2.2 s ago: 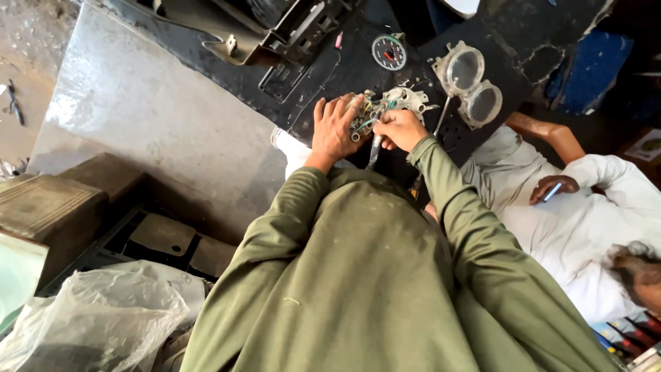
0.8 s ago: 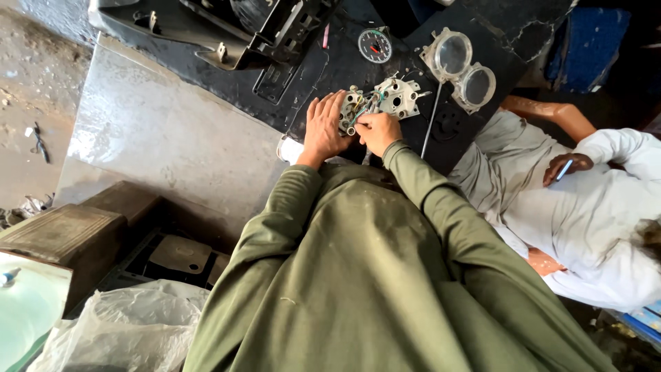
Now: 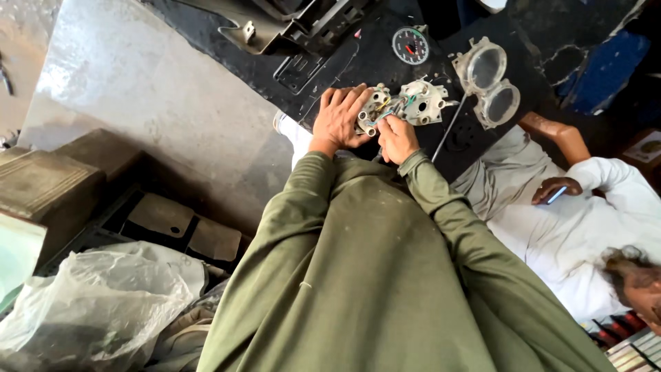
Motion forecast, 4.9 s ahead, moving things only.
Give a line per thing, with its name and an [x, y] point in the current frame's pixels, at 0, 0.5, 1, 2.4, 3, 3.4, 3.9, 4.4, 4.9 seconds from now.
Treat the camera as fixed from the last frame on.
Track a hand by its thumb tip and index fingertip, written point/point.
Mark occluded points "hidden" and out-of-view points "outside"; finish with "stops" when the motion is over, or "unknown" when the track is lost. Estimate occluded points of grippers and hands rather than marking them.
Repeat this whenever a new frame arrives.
white instrument cluster housing with wires: [399, 106] [402, 105] [401, 105] [405, 102] [403, 116] [404, 123] [402, 123] [396, 115] [392, 112]
long screwdriver with orange handle: [443, 141] [443, 141] [444, 138] [432, 216] [468, 233] [472, 225] [472, 224] [471, 233] [459, 229]
left hand: [371, 134]/[369, 87] [374, 131]/[371, 83] [372, 132]/[372, 84] [376, 107]/[375, 107] [375, 128]/[380, 121] [375, 136]/[392, 111] [378, 143]/[373, 140] [373, 131]/[372, 128] [368, 123]/[370, 122]
right hand: [379, 120]/[375, 132] [383, 122]/[376, 131] [418, 156]/[425, 148] [432, 251]/[442, 244] [479, 267]/[491, 256] [489, 260]/[500, 247] [486, 250]/[492, 241] [477, 254]/[481, 251] [461, 250]/[463, 250]

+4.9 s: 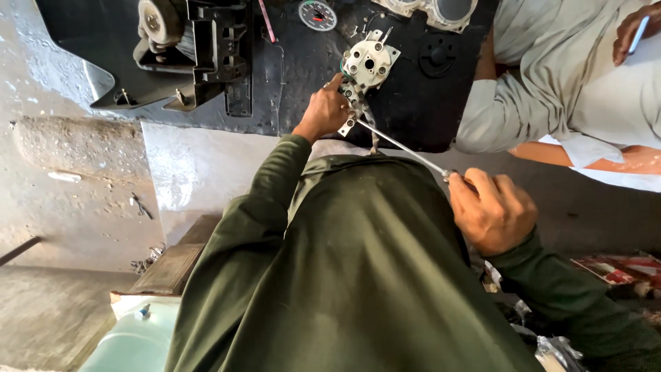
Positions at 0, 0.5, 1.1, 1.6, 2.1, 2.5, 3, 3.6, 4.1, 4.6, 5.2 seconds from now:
white instrument cluster housing with wires: [359, 85] [352, 84] [356, 74] [362, 66] [360, 65] [352, 63] [345, 73] [352, 71] [354, 77] stops
long screwdriver with orange handle: [423, 160] [397, 181] [396, 184] [384, 179] [397, 177] [414, 169] [380, 173] [402, 170] [414, 165] [432, 151] [442, 126]
left hand: [343, 109]/[347, 107] [339, 109]/[341, 107] [344, 101]/[342, 98] [349, 95]/[347, 62] [347, 96]/[346, 91] [346, 96]/[345, 93] [333, 92]/[332, 91] [335, 78]/[324, 72] [340, 84]/[342, 97] stops
right hand: [456, 179]/[456, 178] [434, 222]/[422, 206] [418, 230]/[416, 210] [395, 222]/[396, 209] [415, 220]/[415, 204] [437, 209]/[433, 182] [403, 210]/[402, 197] [434, 215]/[430, 197] [457, 208]/[444, 180] [487, 179]/[460, 159] [494, 122]/[473, 121]

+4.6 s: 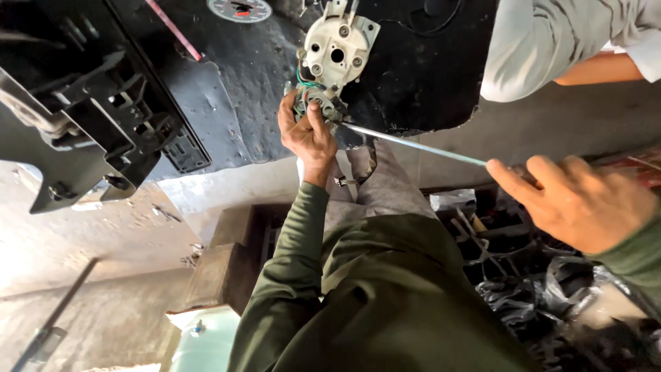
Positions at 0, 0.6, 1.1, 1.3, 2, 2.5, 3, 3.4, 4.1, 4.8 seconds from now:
white instrument cluster housing with wires: [328, 81] [329, 76] [327, 77] [325, 76] [335, 78] [335, 81] [327, 78] [327, 78] [351, 87] [361, 81]
long screwdriver with orange handle: [454, 156] [460, 86] [462, 117] [441, 127] [458, 78] [442, 173] [421, 194] [385, 193] [448, 88] [448, 72]
left hand: [316, 101]/[324, 110] [316, 99]/[325, 108] [319, 96]/[324, 106] [318, 95]/[321, 102] [324, 97]/[329, 109] [325, 97]/[326, 106] [320, 96]/[316, 96] [319, 99]/[319, 107] [325, 136]/[319, 124] [344, 112]/[334, 102]
right hand: [538, 187]/[497, 166] [534, 67]/[504, 74] [545, 133]/[511, 117] [490, 151]/[470, 115] [525, 62]/[495, 71] [496, 208]/[471, 184] [478, 248]/[462, 219] [406, 233]/[405, 217] [443, 150]/[456, 137] [445, 116]/[456, 104]

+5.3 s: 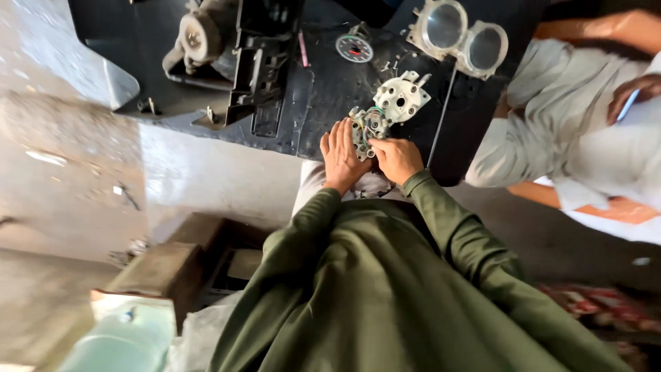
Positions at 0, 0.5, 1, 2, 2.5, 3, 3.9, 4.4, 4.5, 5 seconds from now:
white instrument cluster housing with wires: [384, 115] [378, 113] [376, 115] [359, 115] [372, 114] [366, 110] [366, 117] [365, 118] [366, 118] [375, 116]
left hand: [369, 157]/[346, 117] [355, 138]/[343, 100] [355, 133]/[343, 102] [352, 138]/[341, 105] [351, 138]/[344, 101] [350, 138]/[342, 99] [352, 139]/[347, 105] [359, 139]/[341, 104] [356, 138]/[341, 105] [351, 137]/[343, 103]
right hand: [375, 147]/[370, 141] [361, 134]/[356, 138] [364, 133]/[364, 144] [341, 148]/[334, 139] [368, 139]/[371, 136] [354, 138]/[365, 134] [359, 148]/[365, 146] [363, 145]/[364, 142] [356, 142]/[364, 141] [348, 141]/[360, 136]

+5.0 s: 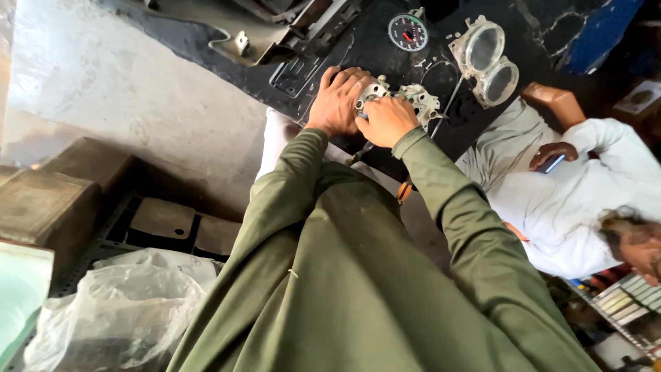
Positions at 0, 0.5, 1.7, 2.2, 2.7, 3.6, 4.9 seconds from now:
white instrument cluster housing with wires: [398, 104] [394, 100] [395, 101] [398, 101] [398, 107] [399, 106] [417, 109]
left hand: [363, 115]/[371, 77] [362, 115]/[371, 77] [363, 117]/[373, 78] [374, 116]/[376, 75] [380, 123]/[377, 78] [370, 132]/[371, 77] [370, 121]/[382, 109]
right hand: [360, 118]/[372, 118] [360, 112]/[372, 117] [363, 115]/[379, 120] [388, 121]/[394, 116] [387, 130]/[395, 118] [379, 126]/[382, 121] [413, 139]/[414, 133]

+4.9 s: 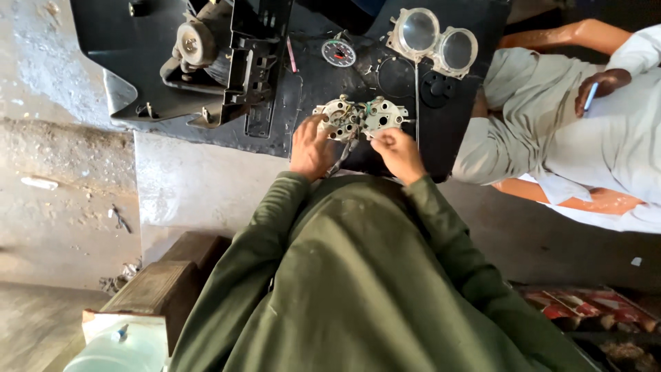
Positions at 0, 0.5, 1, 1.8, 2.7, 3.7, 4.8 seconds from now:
white instrument cluster housing with wires: [362, 118] [372, 115] [372, 115] [372, 115] [363, 118] [335, 123] [319, 134]
long screwdriver with orange handle: [417, 124] [417, 124] [417, 124] [412, 135] [444, 169] [397, 225] [419, 230]
left hand: [331, 145]/[334, 132] [309, 158]/[302, 138] [319, 122]/[316, 112] [337, 108]/[335, 106] [328, 140]/[326, 99] [327, 159]/[315, 128] [324, 165]/[318, 132]
right hand: [375, 143]/[377, 138] outside unknown

